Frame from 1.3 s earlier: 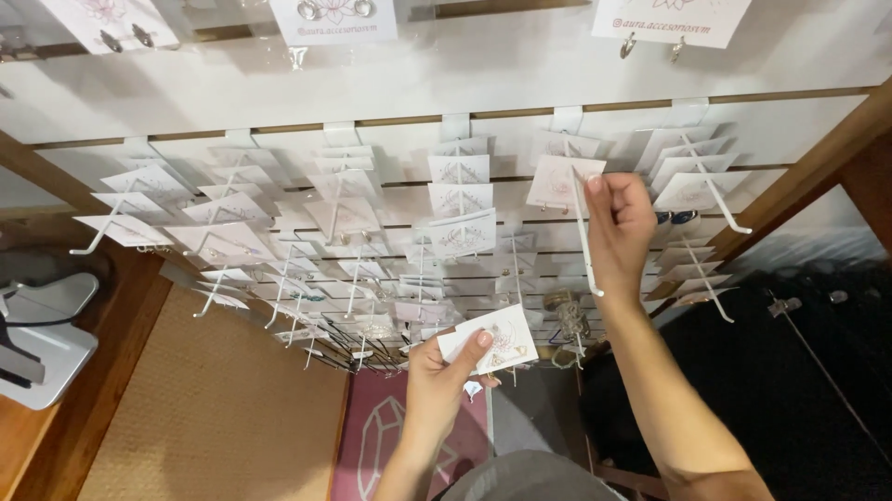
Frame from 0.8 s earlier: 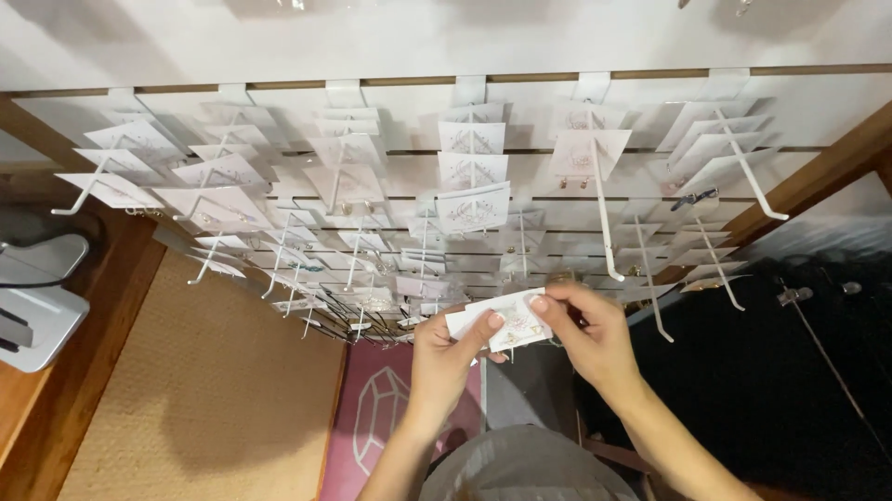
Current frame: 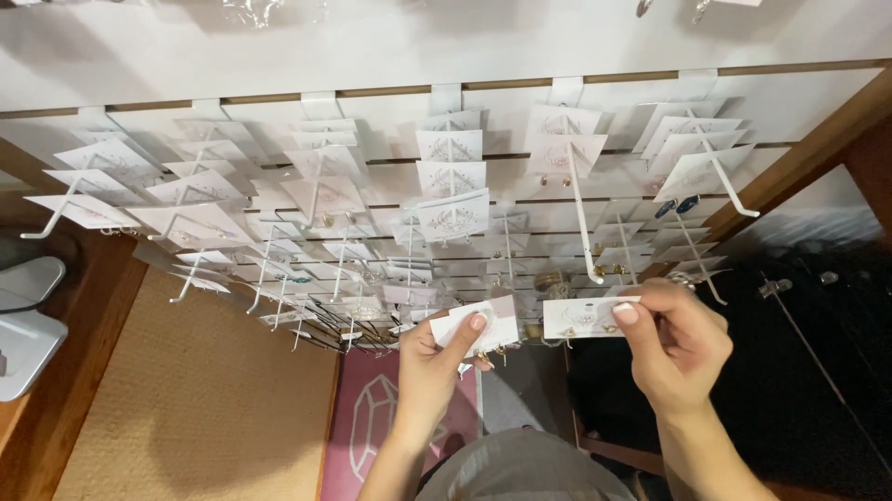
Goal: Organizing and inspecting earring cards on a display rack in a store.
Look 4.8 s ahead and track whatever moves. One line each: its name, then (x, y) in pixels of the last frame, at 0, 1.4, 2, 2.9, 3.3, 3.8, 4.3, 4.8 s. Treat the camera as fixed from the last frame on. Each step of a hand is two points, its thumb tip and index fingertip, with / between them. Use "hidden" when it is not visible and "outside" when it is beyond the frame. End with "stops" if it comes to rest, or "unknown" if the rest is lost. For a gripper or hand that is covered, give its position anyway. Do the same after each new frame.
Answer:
card with gold triangle earrings: (588, 317) (599, 306) (596, 298) (574, 178) stops
card with gold hoop earrings: (474, 326) (475, 322) (473, 320) (481, 320) (589, 324) (597, 305) (587, 267) (604, 227)
card with tiny blue studs: hidden hidden hidden hidden (480, 327) (471, 319) (462, 307) (467, 306)
left hand: (479, 319)/(485, 321) (481, 319)/(490, 319) (479, 317)/(487, 317) (490, 318)/(493, 314) (483, 307)/(499, 330) (475, 299)/(488, 314) (468, 289)/(482, 313) (478, 294)/(485, 283)
right hand: (625, 305)/(621, 306) (637, 299)/(643, 324) (634, 284)/(638, 319) (557, 288)/(528, 295) (633, 302)/(628, 308) (631, 267)/(627, 289) (612, 254)/(613, 267) (633, 215)/(638, 231)

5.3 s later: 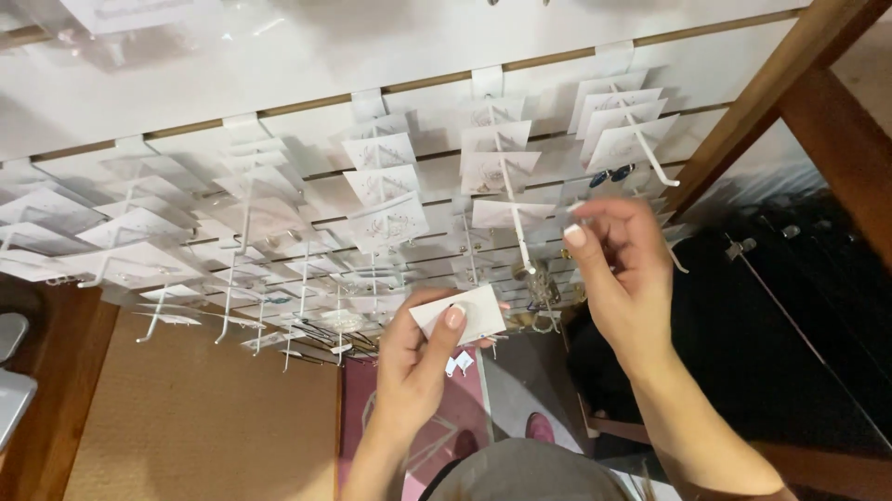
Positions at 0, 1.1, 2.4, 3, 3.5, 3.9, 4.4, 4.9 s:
card with tiny blue studs: (459, 317) (542, 295) (513, 217) stops
card with dark blue earrings: (631, 145) (631, 145) (631, 145) (631, 145) (626, 148) (668, 216) (699, 173) (593, 277)
left hand: (455, 315)/(460, 297) (529, 259)/(522, 300) (506, 222)/(499, 215) (471, 304)/(455, 285) (485, 302)/(480, 289) (571, 318)/(567, 294) (435, 316)/(476, 297) (618, 352)/(582, 274)
right hand: (574, 231)/(579, 218) (574, 252)/(578, 288) (555, 187)/(539, 183) (673, 197)/(673, 203) (650, 147)/(651, 156) (700, 196)/(691, 196) (724, 160)/(728, 187) (616, 273)/(612, 272)

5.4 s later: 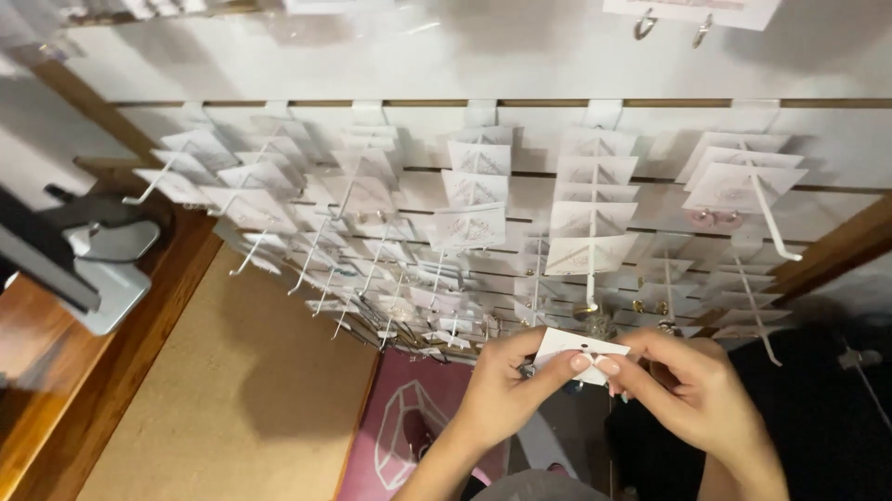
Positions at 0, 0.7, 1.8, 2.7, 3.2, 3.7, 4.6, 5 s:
card with dark blue earrings: (581, 356) (650, 348) (636, 364) (648, 328) (661, 328) (667, 327) (662, 339) (688, 324)
card with pink earrings: (742, 188) (732, 190) (742, 210) (739, 249) (732, 217) (720, 193) (735, 213) (735, 198)
left hand: (581, 357)/(581, 362) (644, 353)/(642, 361) (617, 351)/(629, 379) (630, 314)/(626, 348) (645, 311)/(661, 326) (652, 311)/(670, 326) (648, 321)/(663, 332) (668, 308)/(668, 342)
right hand: (608, 364)/(610, 377) (772, 194)/(782, 192) (775, 193)/(787, 200) (774, 242)/(786, 253) (767, 206)/(773, 219) (753, 193)/(754, 198) (781, 189)/(773, 200) (840, 243)/(854, 237)

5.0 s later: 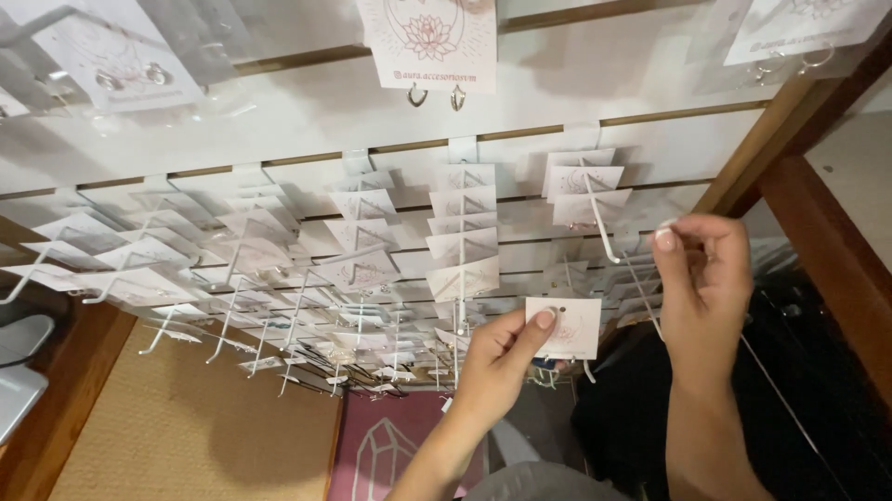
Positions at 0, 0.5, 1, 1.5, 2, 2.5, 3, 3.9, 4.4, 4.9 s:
card with dark blue earrings: (562, 328) (619, 283) (603, 270) (591, 232) stops
earring card in clear plastic sleeve: (248, 256) (248, 256) (248, 256) (248, 256) (248, 256) (244, 266) (244, 289) (250, 290) (250, 250) (246, 250)
left hand: (547, 316)/(556, 346) (594, 263)/(587, 317) (583, 263)/(588, 302) (472, 370)/(483, 349) (294, 356)/(313, 350) (226, 296)/(230, 275) (217, 307)/(233, 302) (239, 312)/(246, 299) (196, 320)/(217, 309) (126, 344)/(126, 347)
right hand: (664, 236)/(674, 229) (629, 246)/(625, 264) (624, 235)/(618, 261) (627, 220)/(633, 218) (360, 406)/(383, 401) (251, 284)/(279, 255) (265, 292)/(266, 297) (277, 300)/(280, 304) (280, 255)/(279, 258) (255, 313)/(270, 306)

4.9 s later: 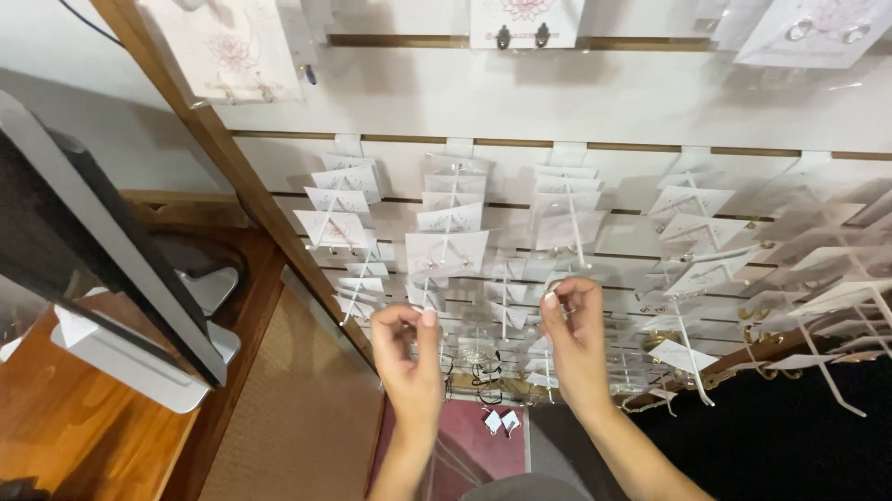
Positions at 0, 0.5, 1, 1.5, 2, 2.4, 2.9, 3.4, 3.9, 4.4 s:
card with gold hoop earrings: (843, 258) (843, 258) (843, 258) (843, 258) (843, 258) (843, 258) (843, 258) (871, 266) stops
card with tiny blue studs: (845, 295) (845, 295) (845, 295) (845, 295) (845, 295) (845, 295) (876, 321) (891, 316) stops
left hand: (427, 316)/(420, 319) (658, 304)/(669, 281) (712, 301)/(708, 247) (718, 301)/(705, 251) (698, 312)/(681, 272) (873, 353)/(857, 285) (852, 330)/(827, 319) outside/(864, 258) outside/(860, 243) outside
right hand: (548, 300)/(556, 295) (782, 356)/(797, 342) (794, 320)/(774, 252) (799, 319)/(758, 250) (810, 346)/(767, 273) outside outside outside outside outside

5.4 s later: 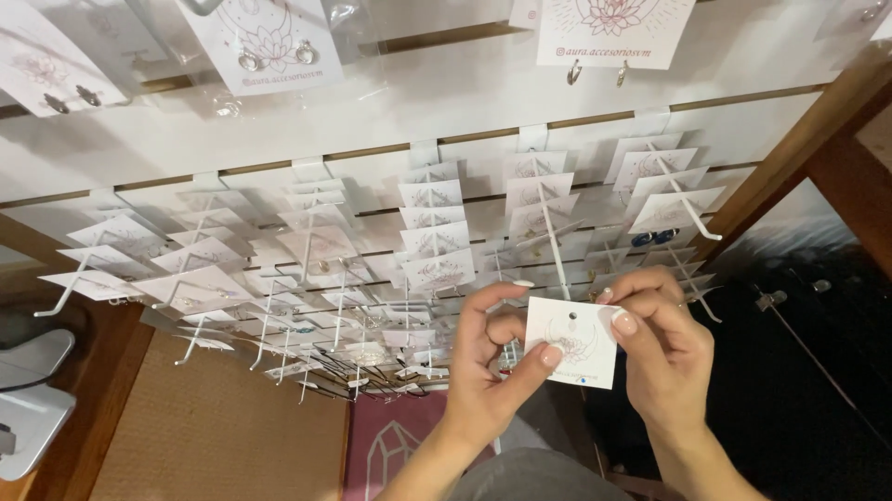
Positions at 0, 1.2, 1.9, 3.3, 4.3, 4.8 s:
card with gold hoop earrings: (546, 239) (551, 284) (565, 332) (568, 341) (547, 236) (547, 236)
card with tiny blue studs: (571, 342) (447, 336) (461, 335) (454, 346) (481, 345) (546, 347)
left hand: (553, 349)/(524, 296) (439, 338)/(444, 339) (456, 339)/(453, 363) (447, 348)/(437, 376) (474, 345)/(478, 351) (536, 341)/(515, 364)
right hand: (615, 312)/(603, 325) (592, 282)/(588, 293) (597, 303)/(598, 325) (601, 316)/(630, 351) (546, 297)/(550, 279) (579, 400)/(596, 377)

